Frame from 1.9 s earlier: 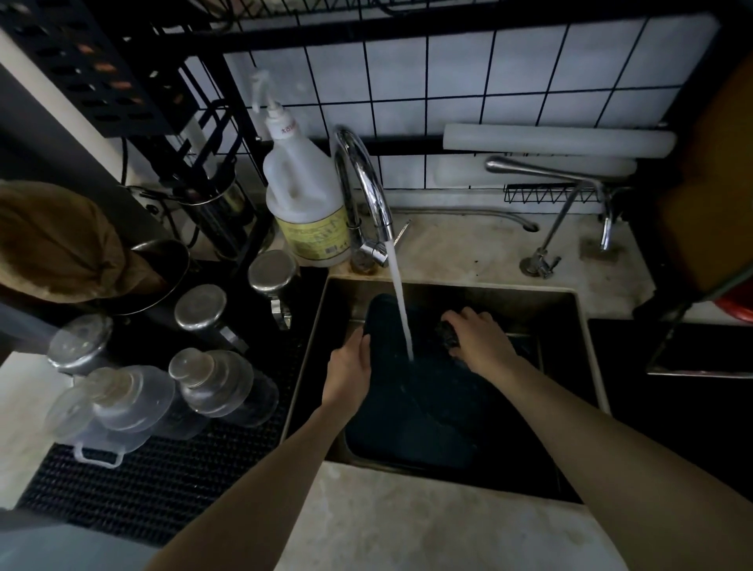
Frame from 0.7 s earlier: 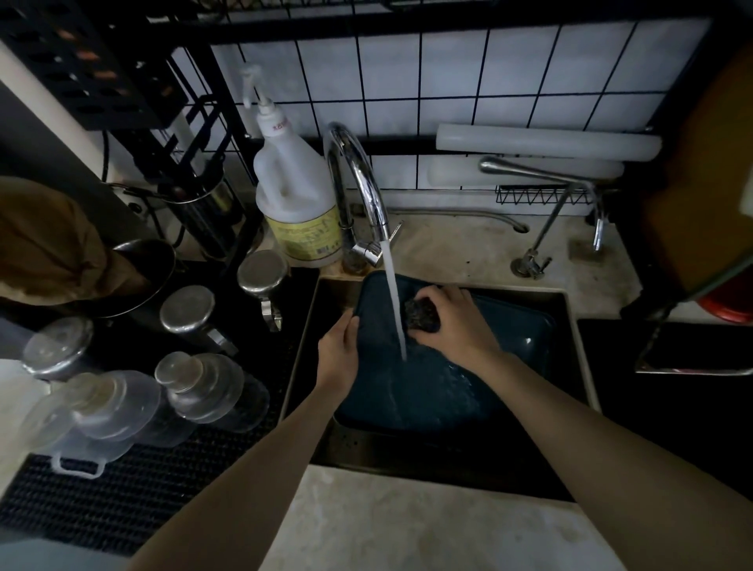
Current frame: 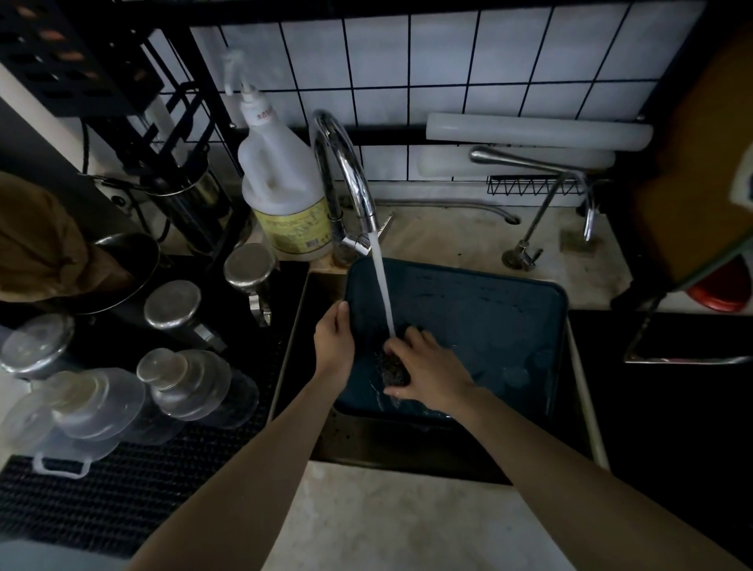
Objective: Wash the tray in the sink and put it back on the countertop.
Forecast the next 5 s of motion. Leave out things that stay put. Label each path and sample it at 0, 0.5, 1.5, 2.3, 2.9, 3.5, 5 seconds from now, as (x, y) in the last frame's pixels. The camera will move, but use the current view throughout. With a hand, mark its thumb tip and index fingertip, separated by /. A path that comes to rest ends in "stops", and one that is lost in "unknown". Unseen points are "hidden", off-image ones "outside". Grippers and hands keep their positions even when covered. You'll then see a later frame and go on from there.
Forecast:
dark teal tray: (453, 341) (427, 340) (416, 361) (413, 367) (407, 368) (404, 364) (411, 331)
steel wool scrubber: (394, 367) (449, 391) (448, 269) (422, 245) (425, 250) stops
left hand: (343, 303)/(359, 316) (324, 300)/(341, 307) (308, 327)/(320, 352) (308, 332)/(317, 359) (303, 336)/(316, 357) (298, 332)/(314, 349) (290, 325)/(299, 330)
right hand: (386, 391)/(389, 350) (447, 412)/(439, 376) (435, 285)/(454, 250) (414, 247)/(424, 228) (400, 220)/(389, 209) (420, 251)/(408, 227) (524, 304)/(517, 319)

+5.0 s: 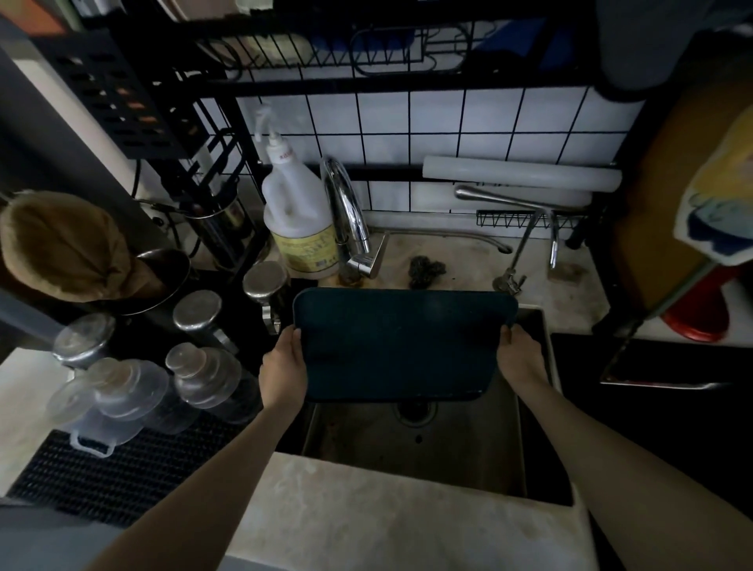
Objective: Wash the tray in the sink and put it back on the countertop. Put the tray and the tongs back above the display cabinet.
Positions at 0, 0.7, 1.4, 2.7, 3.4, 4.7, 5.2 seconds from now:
dark teal tray: (402, 344) (404, 347) (423, 380) (695, 517) (672, 516) stops
metal tongs with black tips: (641, 363) (641, 363) (641, 363) (641, 363) (639, 363) (708, 472) (714, 482)
left hand: (295, 331)/(302, 337) (294, 340)/(300, 334) (297, 336)/(301, 323) (555, 444)/(545, 439) (537, 431)/(523, 420) (553, 443)/(536, 440) (560, 464)/(540, 449)
right hand: (506, 324)/(500, 338) (513, 330)/(510, 346) (567, 356)/(577, 357) outside (692, 412)/(684, 377) outside outside

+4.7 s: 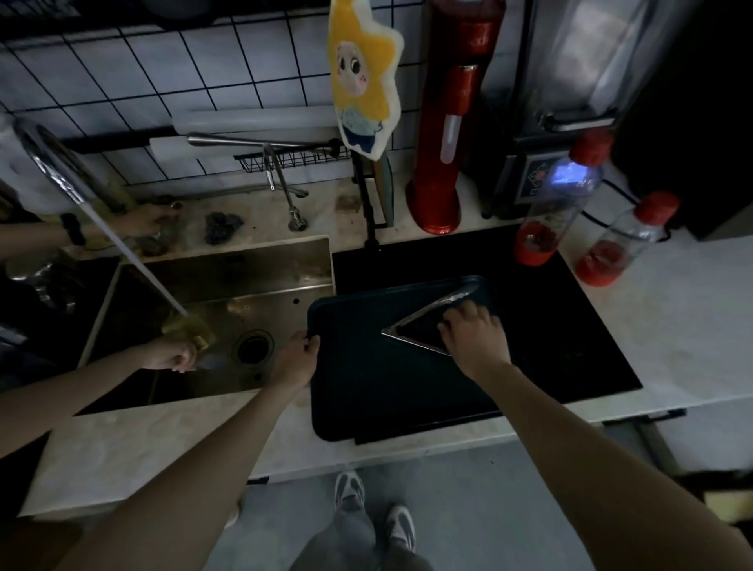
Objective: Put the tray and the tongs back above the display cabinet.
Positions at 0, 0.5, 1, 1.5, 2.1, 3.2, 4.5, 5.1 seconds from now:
dark teal tray: (406, 357) (410, 356) (415, 355) (474, 379) (690, 512) outside hidden hidden
metal tongs with black tips: (429, 323) (430, 328) (441, 330) (515, 366) outside outside hidden hidden
left hand: (316, 333)/(315, 338) (321, 346)/(316, 343) (314, 327)/(323, 332) (381, 297)/(383, 303) (609, 373)/(600, 393) outside unknown
right hand: (443, 328)/(453, 322) (496, 325)/(507, 312) (510, 338)/(523, 332) (601, 413)/(609, 412) outside outside unknown

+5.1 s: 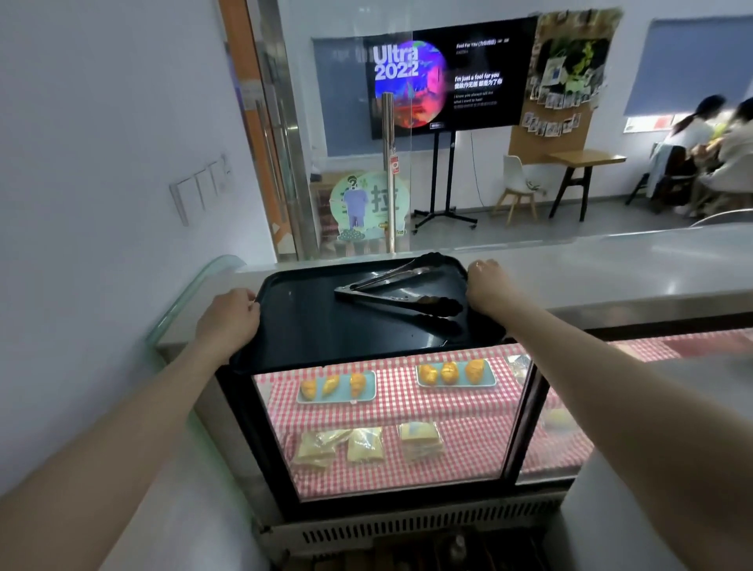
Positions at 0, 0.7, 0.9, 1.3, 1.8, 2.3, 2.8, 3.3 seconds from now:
dark teal tray: (362, 312) (360, 289) stops
metal tongs with black tips: (402, 288) (390, 273) (390, 273) (389, 273) (381, 269) (387, 287) (368, 288) (361, 288)
left hand: (250, 302)/(257, 305) (261, 280)/(271, 287) (262, 280)/(268, 285) (270, 275)/(269, 284) (279, 276)/(280, 278) (272, 281)/(272, 280) (264, 292)/(266, 284) (264, 295)/(267, 285)
right hand: (478, 284)/(475, 283) (455, 270)/(454, 275) (453, 268)/(456, 276) (455, 266)/(457, 269) (384, 285)/(385, 281) (413, 269)/(409, 262) (377, 281)/(388, 277) (370, 282)/(381, 280)

